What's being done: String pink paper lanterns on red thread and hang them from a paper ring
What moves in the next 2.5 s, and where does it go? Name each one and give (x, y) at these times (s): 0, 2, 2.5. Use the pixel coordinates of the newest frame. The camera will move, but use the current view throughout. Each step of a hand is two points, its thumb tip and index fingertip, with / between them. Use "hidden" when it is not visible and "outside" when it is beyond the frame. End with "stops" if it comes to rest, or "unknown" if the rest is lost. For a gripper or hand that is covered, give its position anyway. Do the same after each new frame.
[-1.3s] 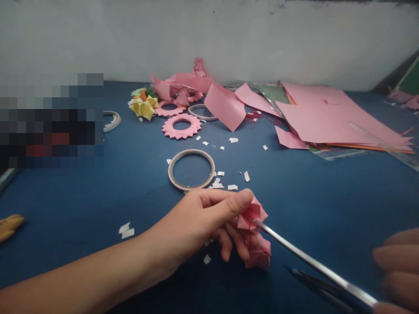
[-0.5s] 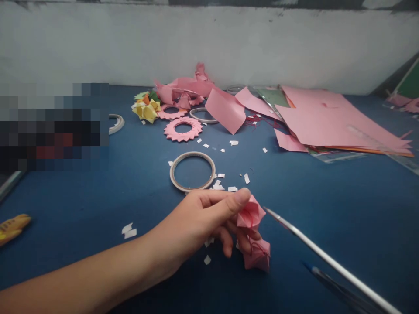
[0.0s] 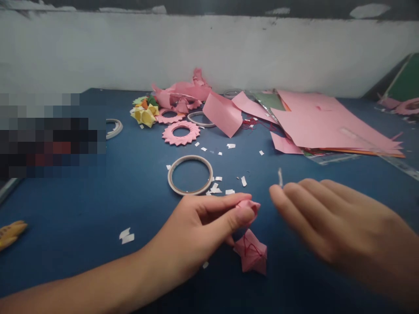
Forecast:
pink origami paper lantern: (249, 208) (236, 205) (241, 204)
blue and silver drawing compass: (281, 179) (282, 206) (287, 207)
left hand: (259, 213)/(261, 209) (243, 182)/(255, 209) (238, 180)/(257, 204)
right hand: (290, 208)/(271, 198) (298, 219)/(284, 204) (265, 253)/(256, 276)

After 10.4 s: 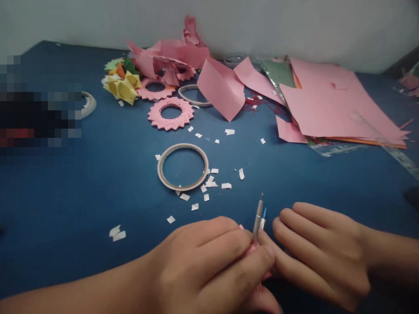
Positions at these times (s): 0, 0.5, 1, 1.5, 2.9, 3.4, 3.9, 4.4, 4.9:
pink origami paper lantern: (251, 249) (251, 249) (257, 263) (262, 266) (260, 265) (258, 257) (234, 205) (239, 209) (223, 185)
blue and silver drawing compass: (259, 222) (251, 218) (257, 232) (264, 248) hidden (260, 244) (240, 227) (250, 215) (259, 247)
left hand: (281, 305)/(276, 260) (273, 287)/(254, 275) (279, 291)/(270, 284) (277, 287)/(275, 286) (281, 281)/(272, 291) (282, 293)/(277, 274) (249, 216)/(254, 196) (249, 212)/(263, 210) (235, 186)/(233, 173)
right hand: (271, 271)/(265, 246) (291, 259)/(257, 238) unknown

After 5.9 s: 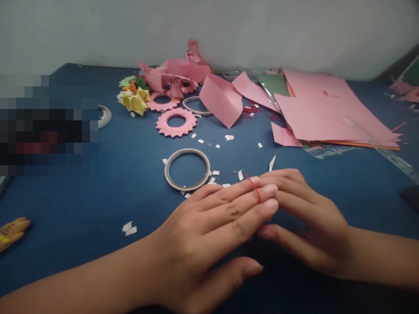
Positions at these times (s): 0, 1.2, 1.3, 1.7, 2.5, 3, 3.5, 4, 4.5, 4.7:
pink origami paper lantern: hidden (237, 215) (236, 213) (236, 217) (255, 213) (250, 208) (243, 219) (246, 225) (246, 230) (248, 238)
pink origami paper lantern: hidden hidden hidden hidden (260, 226) (255, 220) (254, 226) (253, 233) (256, 237) (262, 246)
red thread: (254, 188) (232, 183) (229, 185) (233, 187) (253, 187) (255, 182) (262, 199) (260, 196) (257, 201) (257, 207)
pink spiky paper ring: (175, 122) (175, 122) (175, 122) (175, 122) (175, 122) (175, 122) (175, 122) (175, 122) (173, 125) (180, 135)
left hand: (252, 264)/(276, 207) (234, 203)/(254, 182) (230, 197)/(247, 176) (240, 210)/(257, 190) (248, 218)/(256, 198) (254, 229)/(258, 194) (254, 228)/(262, 216) (236, 200)/(239, 186) (183, 140)/(184, 128) (188, 146)/(186, 142)
right hand: (263, 224)/(254, 204) (240, 225)/(236, 214) (241, 225)/(233, 210) (243, 216)/(230, 215) (252, 184)/(251, 189) (260, 180)/(255, 185) (260, 217)/(253, 219) (262, 218)/(256, 229) (261, 217)/(260, 239) (259, 226)/(259, 246)

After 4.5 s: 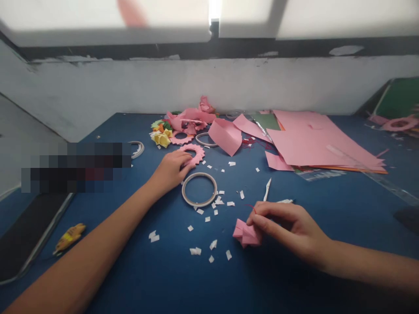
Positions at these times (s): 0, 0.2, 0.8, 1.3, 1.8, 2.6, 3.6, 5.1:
pink origami paper lantern: (245, 233) (248, 239) (248, 259) (250, 248) stops
pink origami paper lantern: (254, 240) (259, 246) (261, 250) (263, 253) stops
red thread: (254, 212) (255, 217) (251, 228) (243, 215) (249, 228) stops
pink spiky paper ring: (191, 154) (196, 161) stops
thin white tape roll: (200, 189) (200, 189) (200, 189) (200, 189) (210, 191) (234, 176) (252, 156) (223, 185)
left hand: (198, 166)/(198, 157) (202, 170)/(200, 167) (249, 228)/(252, 243) (242, 209)/(238, 220) (212, 193)/(210, 196) (227, 200)/(223, 176) (233, 179)/(235, 168) (232, 203)/(226, 216)
right hand: (253, 219)/(256, 239) (253, 226)/(255, 245) (247, 247)/(248, 261) (255, 213)/(248, 201) (248, 206)/(240, 205) (248, 172)/(243, 171) (260, 157)/(255, 161) (212, 300)/(179, 286)

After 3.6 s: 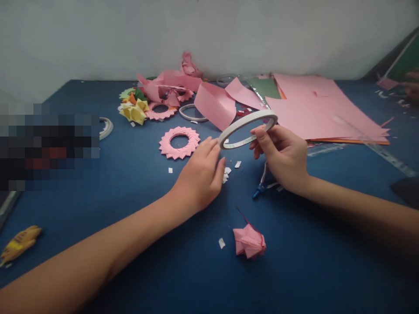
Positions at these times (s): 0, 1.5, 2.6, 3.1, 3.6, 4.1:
thin white tape roll: (247, 129) (209, 170) (210, 178) (210, 177) (208, 169) (207, 160)
left hand: (223, 160)/(226, 147) (223, 190)/(216, 204) (226, 199)/(219, 209) (228, 200)/(221, 210) unknown
right hand: (258, 130)/(250, 137) outside unknown

